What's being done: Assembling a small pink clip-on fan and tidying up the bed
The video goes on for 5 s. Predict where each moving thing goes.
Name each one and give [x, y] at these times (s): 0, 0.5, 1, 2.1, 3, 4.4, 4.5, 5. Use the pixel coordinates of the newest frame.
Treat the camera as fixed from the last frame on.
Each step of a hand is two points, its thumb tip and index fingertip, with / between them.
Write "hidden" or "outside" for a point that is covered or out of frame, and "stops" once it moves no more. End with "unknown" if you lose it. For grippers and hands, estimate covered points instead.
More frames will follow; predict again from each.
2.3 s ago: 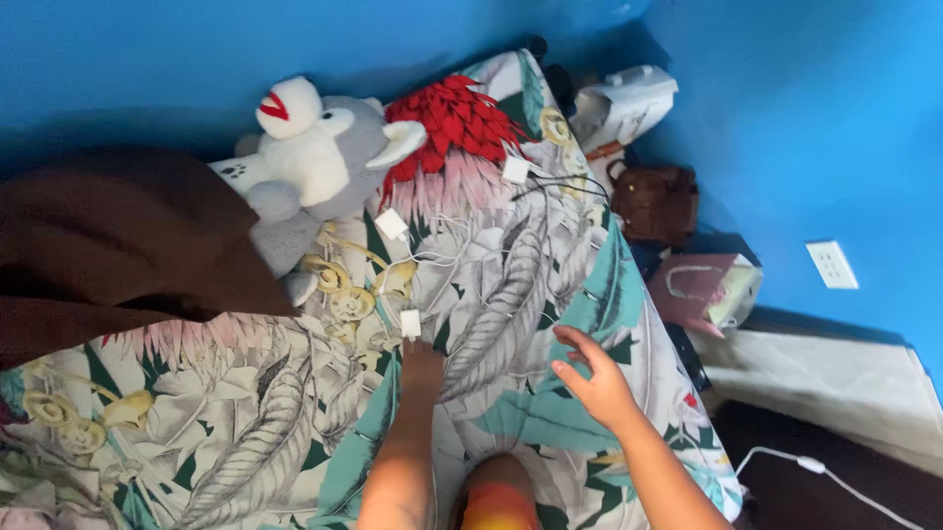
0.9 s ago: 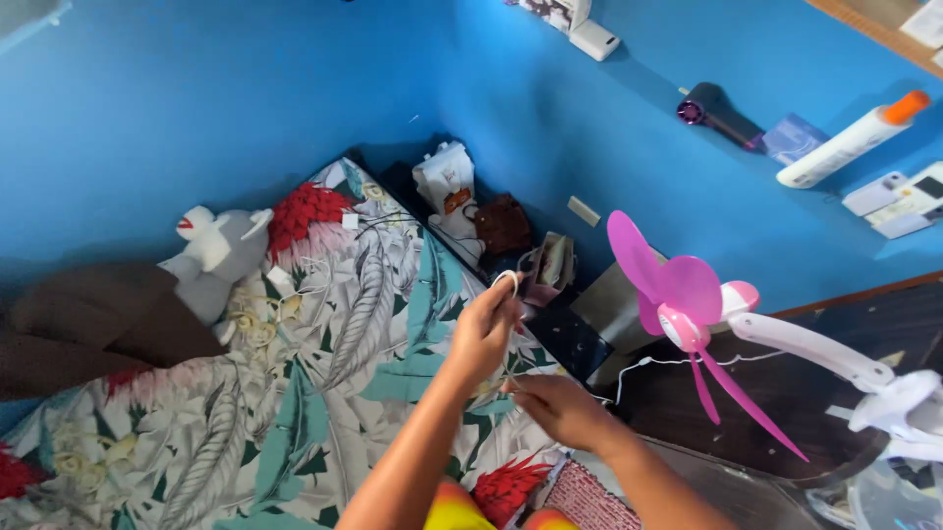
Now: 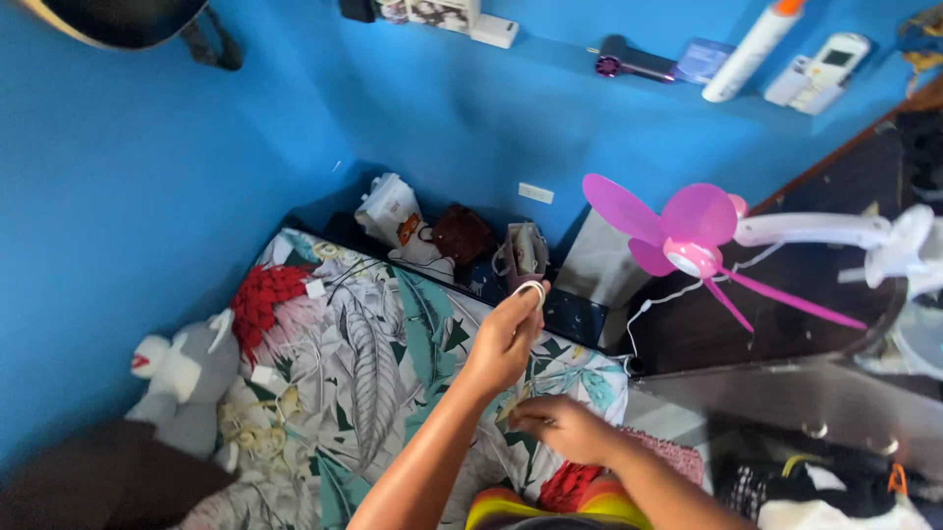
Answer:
white charger with off-white cable: [530, 299] [611, 354] [629, 275] [618, 291] [657, 367] [887, 234] [920, 165] [881, 28]
left hand: [536, 312]/[547, 283] [606, 347]/[638, 334] [633, 282]/[653, 258] [617, 307]/[635, 291] [648, 341]/[651, 340] [857, 198]/[878, 180] [878, 141]/[898, 120] [857, 6]/outside
right hand: [515, 426]/[508, 428] [618, 313]/[606, 317] [590, 386]/[572, 381] [599, 401]/[602, 417] [670, 334]/[665, 326] [939, 208]/[933, 202] outside [917, 5]/outside

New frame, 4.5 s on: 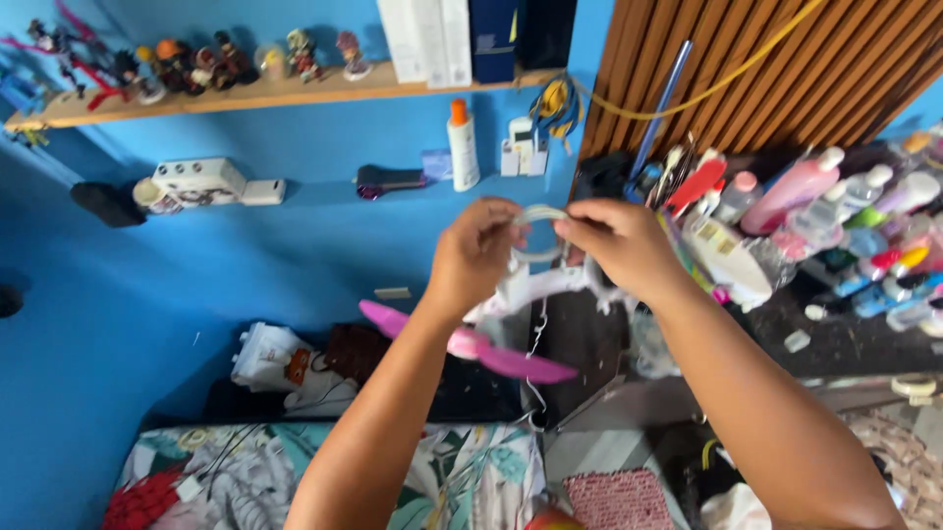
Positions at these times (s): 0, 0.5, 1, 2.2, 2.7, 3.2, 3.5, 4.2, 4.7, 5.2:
white charger with off-white cable: [530, 250] [502, 159] [506, 156] [507, 168] [517, 170] [550, 151] stops
left hand: [514, 230]/[518, 212] [499, 115]/[498, 101] [503, 110]/[508, 106] [501, 134]/[494, 116] [507, 116]/[496, 95] [275, 302]/[256, 279] [113, 527]/[97, 521] outside outside outside
right hand: [559, 230]/[563, 221] [534, 105]/[533, 96] [536, 104]/[532, 106] [534, 115]/[530, 90] [535, 93]/[534, 86] [397, 232]/[393, 223] [171, 407]/[163, 390] outside outside outside

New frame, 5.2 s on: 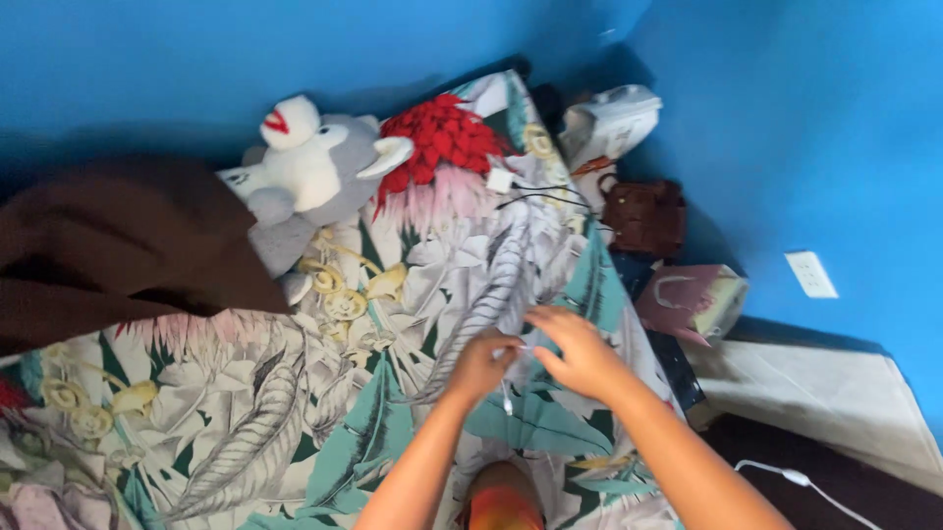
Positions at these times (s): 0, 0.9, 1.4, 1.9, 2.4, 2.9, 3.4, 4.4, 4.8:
white charger with white cable: [505, 368] outside outside outside outside outside outside outside outside
left hand: [518, 352]/[526, 345] outside outside outside outside outside outside outside outside
right hand: [532, 347]/[525, 318] [821, 484]/[798, 483] [905, 460]/[885, 453] outside [783, 512]/[773, 521] outside outside outside outside

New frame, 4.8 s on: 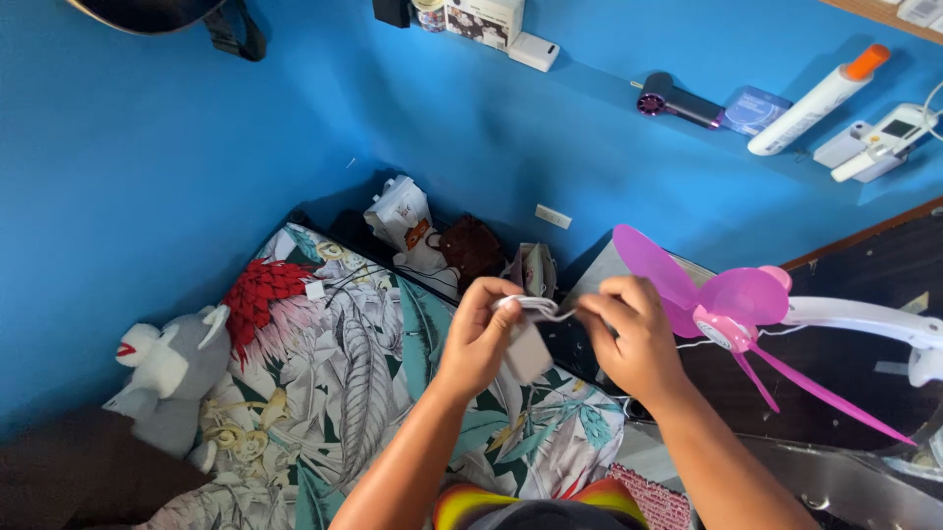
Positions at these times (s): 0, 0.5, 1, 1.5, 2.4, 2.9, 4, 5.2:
white charger with white cable: [528, 336] [546, 326] [623, 290] [937, 205] outside outside hidden hidden
white charger with black cable: [315, 290] [315, 290] [315, 290] [315, 290] [315, 290] [315, 290] [315, 290] [400, 367]
left hand: [518, 303]/[523, 293] [518, 287]/[528, 279] [613, 251]/[618, 244] [935, 162]/outside [931, 78]/[942, 69] [941, 84]/outside [304, 345]/[298, 340] [417, 374]/[415, 356]
right hand: [583, 308]/[582, 307] [560, 317]/[550, 313] [646, 300]/[661, 258] outside outside outside [370, 313]/[362, 297] [422, 342]/[395, 332]

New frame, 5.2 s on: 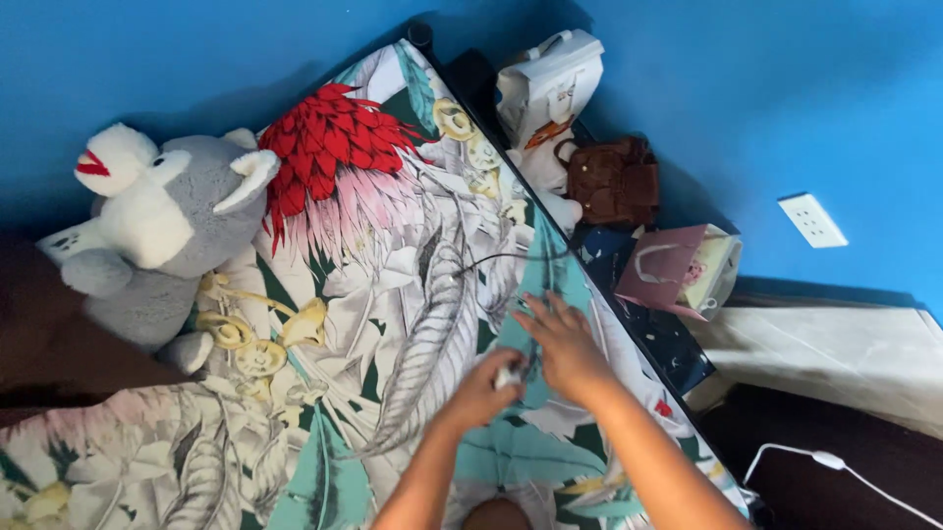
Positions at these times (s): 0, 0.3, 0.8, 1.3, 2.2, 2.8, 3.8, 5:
white charger with black cable: [508, 377] outside outside outside outside hidden hidden hidden
left hand: [521, 388]/[524, 355] outside outside outside unknown
right hand: [549, 348]/[516, 316] [612, 379]/[599, 390] outside outside outside unknown

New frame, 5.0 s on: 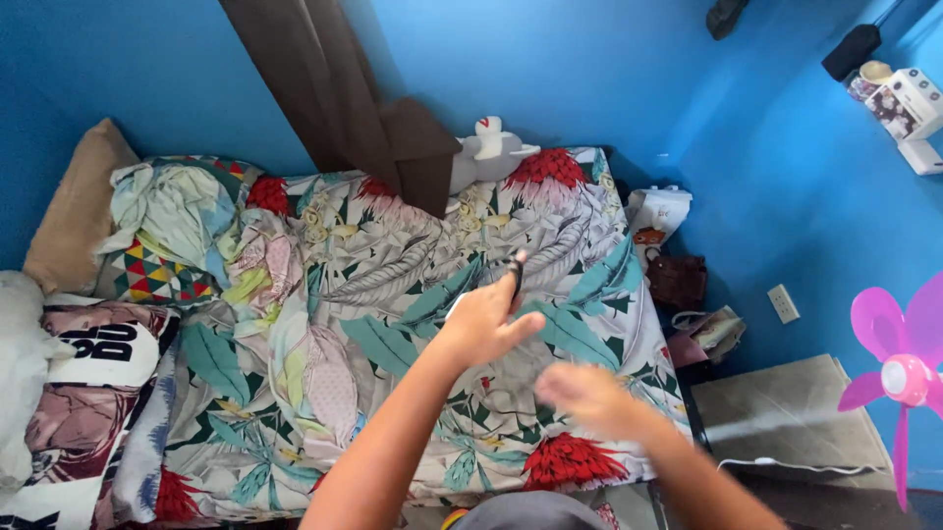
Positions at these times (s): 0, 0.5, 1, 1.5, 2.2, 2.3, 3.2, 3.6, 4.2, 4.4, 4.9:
white charger with black cable: [504, 284] [528, 367] [511, 382] [460, 295] [468, 332] [449, 293] [480, 319] [532, 436] [634, 491] [694, 520] outside
left hand: [542, 318]/[521, 267] [494, 345]/[552, 304] [498, 389]/[526, 392] [477, 325]/[475, 267] [383, 358]/[452, 366] [422, 334]/[460, 262] [449, 360]/[503, 300] [509, 447]/[566, 452] [635, 448]/[632, 450] [703, 471]/[693, 474] outside
right hand: [544, 392]/[539, 400] [514, 382]/[507, 379] [571, 319]/[559, 320] [465, 412]/[467, 425] [473, 387]/[468, 399] [459, 416]/[458, 428] [466, 431]/[470, 441] [572, 427]/[567, 433] [701, 496]/[676, 487] [773, 516]/[762, 501] outside

